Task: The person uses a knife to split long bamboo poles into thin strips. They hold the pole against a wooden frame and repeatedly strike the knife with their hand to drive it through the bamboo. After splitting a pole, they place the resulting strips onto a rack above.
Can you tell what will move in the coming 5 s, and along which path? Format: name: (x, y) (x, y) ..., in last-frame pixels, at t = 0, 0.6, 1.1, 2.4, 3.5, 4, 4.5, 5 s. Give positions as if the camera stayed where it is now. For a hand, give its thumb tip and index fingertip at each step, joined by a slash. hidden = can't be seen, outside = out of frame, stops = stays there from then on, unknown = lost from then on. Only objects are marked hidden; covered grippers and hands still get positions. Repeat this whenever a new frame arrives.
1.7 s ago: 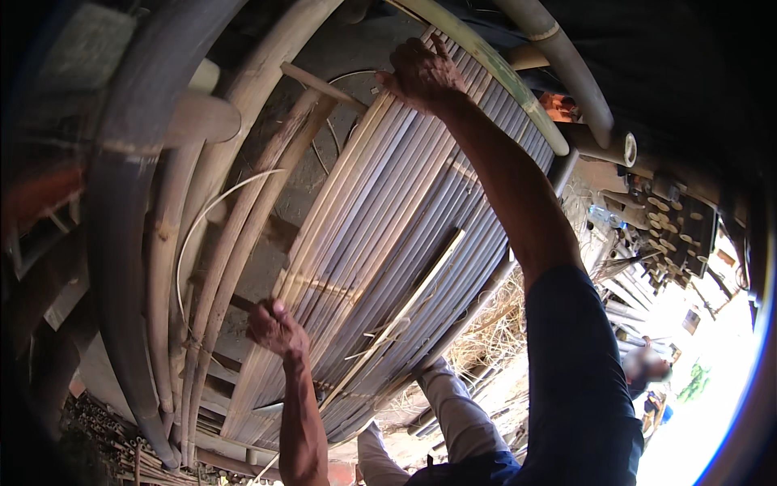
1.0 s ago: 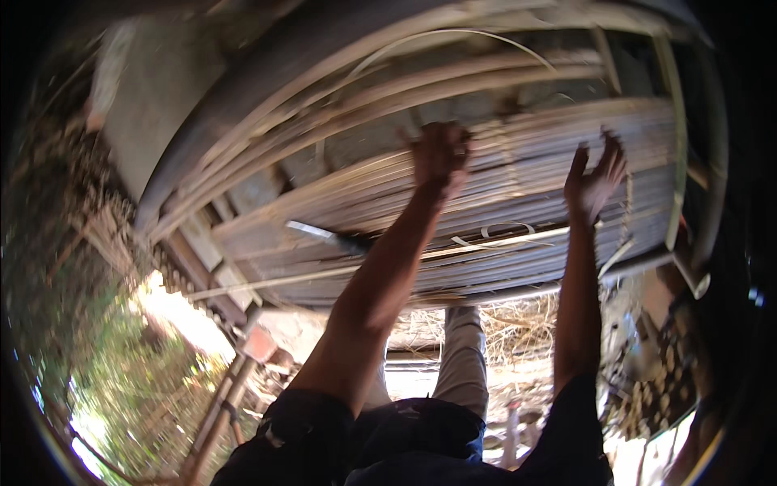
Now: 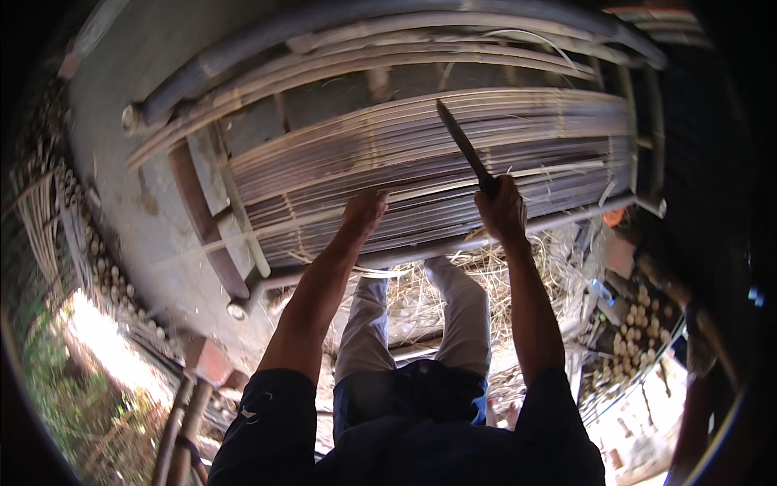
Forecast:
large knife with dark handle: (469, 152) (487, 366) (463, 443) (608, 451) (586, 427) (590, 429) (656, 428) hidden
long thin bamboo strip: (391, 198) (445, 347) (491, 461) (543, 476) outside outside (565, 481) outside
left hand: (385, 208)/(383, 199) (413, 368)/(413, 357) (478, 454)/(483, 427) (380, 485)/(394, 474) (521, 482)/(545, 461) outside/(508, 473) outside outside/(514, 470)
right hand: (476, 193)/(495, 186) (479, 386)/(477, 372) (461, 458)/(466, 437) (599, 449)/(590, 432) (561, 443)/(549, 424) (581, 443)/(576, 414) (646, 429)/(644, 402) (590, 447)/(586, 419)

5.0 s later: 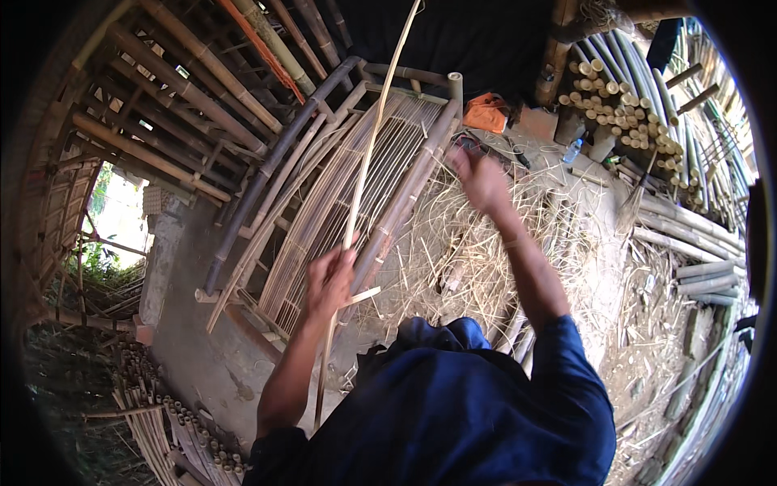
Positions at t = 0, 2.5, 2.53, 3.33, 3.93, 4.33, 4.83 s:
large knife with dark handle: hidden (520, 47) (522, 47) (506, 61) (554, 102) (455, 146) (548, 76)
long thin bamboo strip: (354, 213) (431, 209) (430, 210) (456, 200) (410, 179) (432, 176) (399, 155)
left hand: (351, 255)/(356, 240) (328, 408)/(323, 379) (329, 406)/(324, 376) (433, 246)/(439, 247) (401, 203)/(404, 199) (431, 189)/(433, 184) (376, 222)/(371, 201)
right hand: (451, 151)/(461, 165) (529, 66)/(531, 91) (530, 68)/(529, 93) (505, 98)/(511, 112) (558, 133)/(551, 152) (469, 167)/(494, 160) (549, 103)/(539, 132)

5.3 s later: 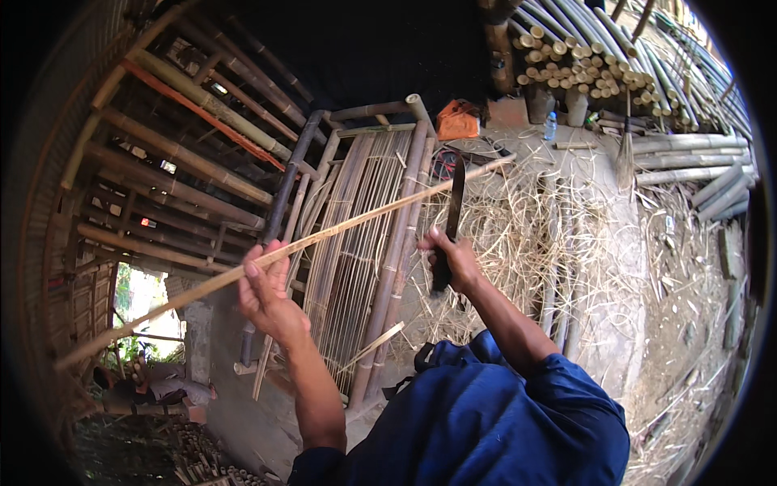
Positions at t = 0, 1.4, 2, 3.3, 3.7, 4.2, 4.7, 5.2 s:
large knife with dark handle: (453, 219) (478, 185) (397, 254) (404, 198) (397, 229) (399, 223) (450, 130) (484, 214)
long thin bamboo strip: (310, 241) (451, 245) (406, 231) (404, 222) (392, 250) (397, 253) (412, 251) (416, 280)
left hand: (247, 265)/(256, 246) (420, 324)/(424, 323) (420, 260)/(413, 243) (404, 264)/(412, 248) (400, 285)/(403, 268) (396, 320)/(398, 304) (376, 395)/(381, 380) (408, 318)/(422, 319)
right hand: (437, 228)/(430, 240) (457, 208)/(457, 219) (425, 252)/(449, 245) (406, 220)/(426, 226) (420, 240)/(443, 229) (419, 228)/(445, 225) (465, 138)/(493, 153) (468, 225)/(478, 241)

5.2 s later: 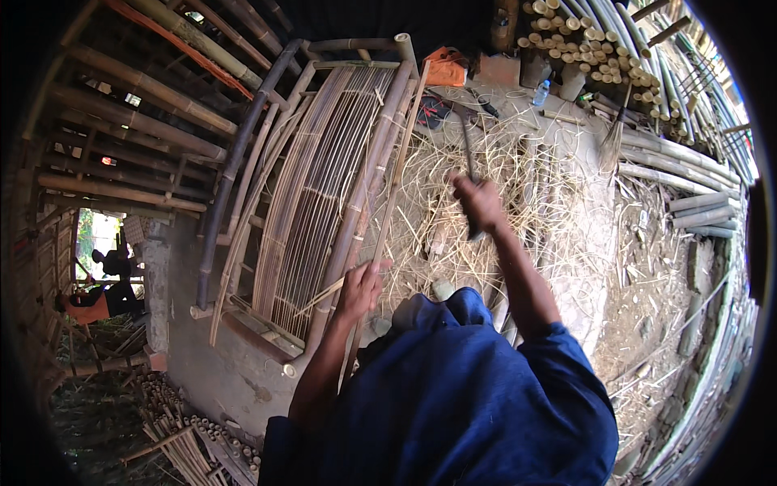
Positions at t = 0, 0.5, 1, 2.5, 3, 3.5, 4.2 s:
large knife with dark handle: (470, 164) (440, 117) (370, 223) (374, 151) (521, 18) (404, 146) (361, 167)
long thin bamboo strip: (387, 225) (405, 213) (378, 198) (373, 182) (384, 178) (381, 202) (355, 189)
left hand: (376, 266)/(391, 268) (366, 299)/(374, 301) (383, 246)/(379, 229) (361, 249)/(364, 231) (314, 356)/(322, 340) (369, 258)/(388, 262) (362, 258)/(361, 237)
right hand: (452, 173)/(459, 192) (424, 130)/(418, 148) (389, 240)/(409, 232) (409, 150)/(431, 164) (520, 40)/(517, 66) (385, 173)/(388, 187) (386, 176)/(411, 176)

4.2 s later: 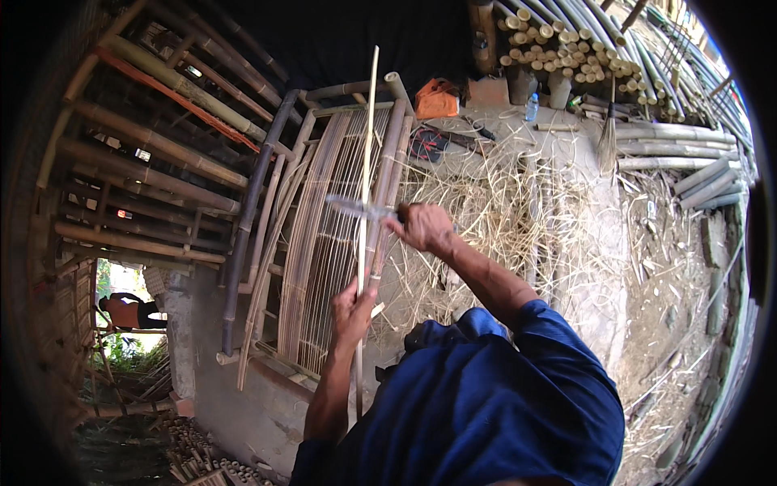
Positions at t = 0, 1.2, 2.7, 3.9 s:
large knife with dark handle: (367, 210) (337, 299) (391, 127) (366, 253)
long thin bamboo strip: (363, 231) (341, 260) (373, 228) (362, 269)
left hand: (376, 294)/(373, 275) (352, 289)/(339, 276) (362, 298)/(369, 284) (371, 315)/(371, 302)
right hand: (390, 216)/(415, 213) (361, 306)/(381, 291) (406, 144)/(431, 154) (383, 275)/(405, 264)

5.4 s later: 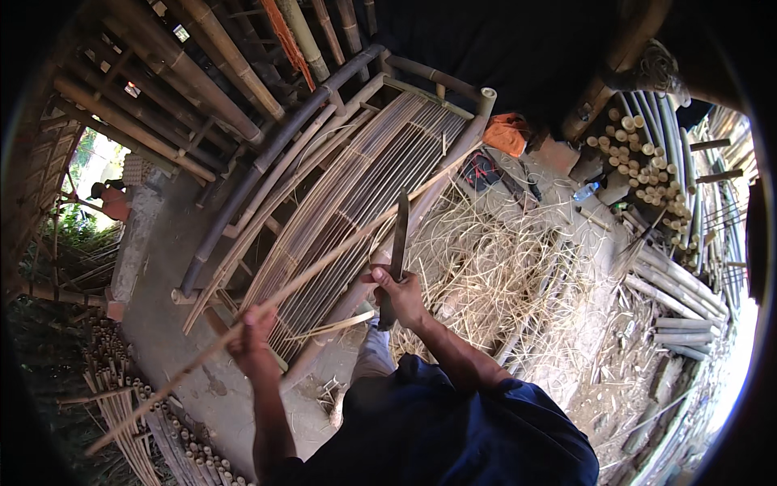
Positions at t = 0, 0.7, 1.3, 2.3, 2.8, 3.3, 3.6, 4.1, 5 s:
large knife with dark handle: (398, 249) (362, 170) (366, 141) (364, 196) (300, 222) (304, 203) (302, 198) (302, 200) (352, 209)
long thin bamboo strip: (328, 259) (315, 232) (331, 195) (294, 213) (260, 256) (270, 260) (271, 261) (273, 259) (298, 208)
left hand: (248, 317)/(255, 308) (252, 286)/(237, 268) (278, 242)/(283, 249) (276, 233)/(267, 235) (247, 286)/(235, 293) (252, 280)/(245, 281) (254, 280)/(249, 281) (256, 281)/(250, 282) (302, 222)/(289, 217)
right hand: (379, 266)/(372, 276) (346, 182)/(342, 189) (351, 152)/(350, 160) (365, 218)/(371, 213) (307, 215)/(303, 210) (309, 206)/(304, 201) (306, 203)/(307, 198) (305, 205)/(309, 198) (361, 225)/(359, 201)

